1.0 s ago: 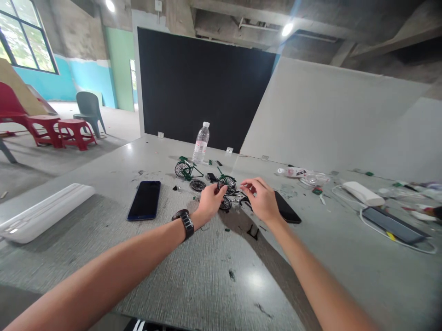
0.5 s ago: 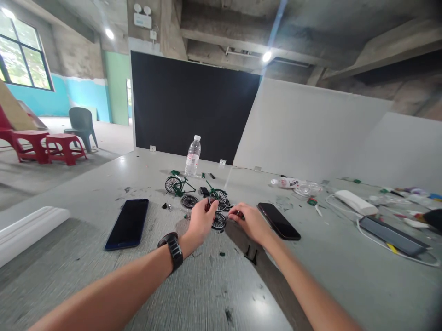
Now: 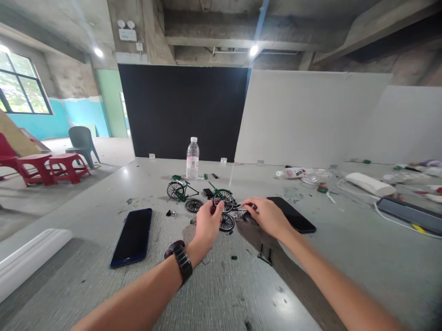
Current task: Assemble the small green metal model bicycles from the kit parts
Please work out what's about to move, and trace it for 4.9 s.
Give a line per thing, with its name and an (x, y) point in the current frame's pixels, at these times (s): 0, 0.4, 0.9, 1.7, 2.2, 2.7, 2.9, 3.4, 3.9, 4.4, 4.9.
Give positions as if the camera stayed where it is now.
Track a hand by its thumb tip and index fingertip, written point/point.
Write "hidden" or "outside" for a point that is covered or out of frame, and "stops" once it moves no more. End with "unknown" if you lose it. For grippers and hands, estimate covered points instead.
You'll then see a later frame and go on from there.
green model bicycle frame with wheel: (222, 198) (220, 198) (219, 199) (220, 200) (227, 203) (228, 206) stops
left hand: (223, 201)/(219, 214) (221, 202)/(218, 213) (220, 201)/(218, 213) (222, 201)/(220, 213) (230, 207)/(226, 217) (226, 201)/(222, 211) (226, 201)/(221, 211) (222, 199)/(223, 208) stops
right hand: (245, 205)/(242, 206) (249, 203)/(244, 204) (235, 216)/(233, 216) (230, 213)/(231, 203) (236, 204)/(232, 193) (234, 205)/(231, 195) (231, 207)/(229, 196) (236, 199)/(227, 206) (226, 214)/(226, 203) (227, 214)/(223, 207) (226, 217)/(223, 214)

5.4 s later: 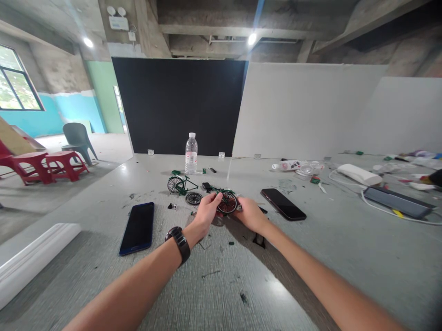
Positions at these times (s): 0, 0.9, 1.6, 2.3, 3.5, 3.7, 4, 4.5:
green model bicycle frame with wheel: (225, 200) (226, 199) (231, 198) (232, 203) (230, 210) hidden hidden hidden
green model bicycle frame with rear wheel and rack: (180, 185) (180, 185) (180, 185) (189, 183) (229, 198) (229, 201) (232, 200) (228, 200)
left hand: (225, 192)/(225, 201) (219, 190)/(217, 200) (233, 199)/(233, 204) (191, 182)/(193, 183) (222, 192)/(224, 194) (223, 193)/(226, 193) (228, 190)/(233, 188) (233, 186)/(233, 187)
right hand: (231, 210)/(228, 209) (235, 199)/(231, 198) (232, 197)/(225, 188) (237, 194)/(230, 188) (236, 190)/(233, 187) (233, 189)/(234, 187) stops

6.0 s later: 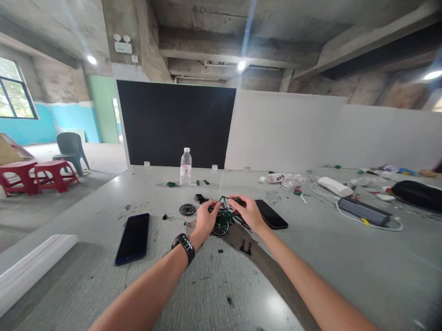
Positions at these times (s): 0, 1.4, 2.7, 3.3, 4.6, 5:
green model bicycle frame with rear wheel and rack: (223, 210) (226, 215) (213, 211) (201, 208) (218, 214) (219, 216)
left hand: (220, 203)/(222, 207) (227, 208)/(222, 215) (216, 207)/(214, 207) (206, 205)/(203, 203) unknown
right hand: (229, 200)/(227, 199) (229, 200)/(228, 203) (232, 196)/(229, 200) (209, 229)/(211, 214) (232, 209)/(228, 207) (231, 208)/(227, 208)

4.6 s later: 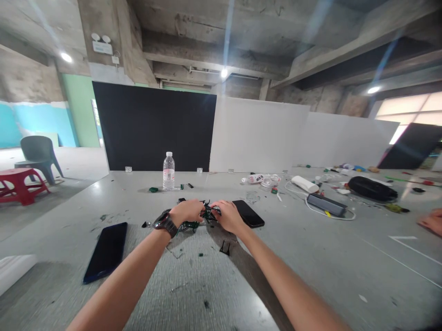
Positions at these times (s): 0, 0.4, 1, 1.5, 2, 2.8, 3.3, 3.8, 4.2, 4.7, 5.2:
green model bicycle frame with rear wheel and rack: (200, 216) (201, 217) (201, 217) (201, 219) (199, 219) (178, 191) (185, 193) (192, 198) (191, 208) (199, 218) (201, 219)
right hand: (214, 210)/(210, 208) (212, 209)/(209, 209) (210, 205)/(207, 207) (214, 207)/(214, 208) (221, 211)/(214, 209) (209, 211)/(205, 213) (155, 226)/(153, 223) (156, 232)/(150, 232) (212, 202)/(209, 202) (209, 203)/(207, 203) (207, 205)/(206, 205)

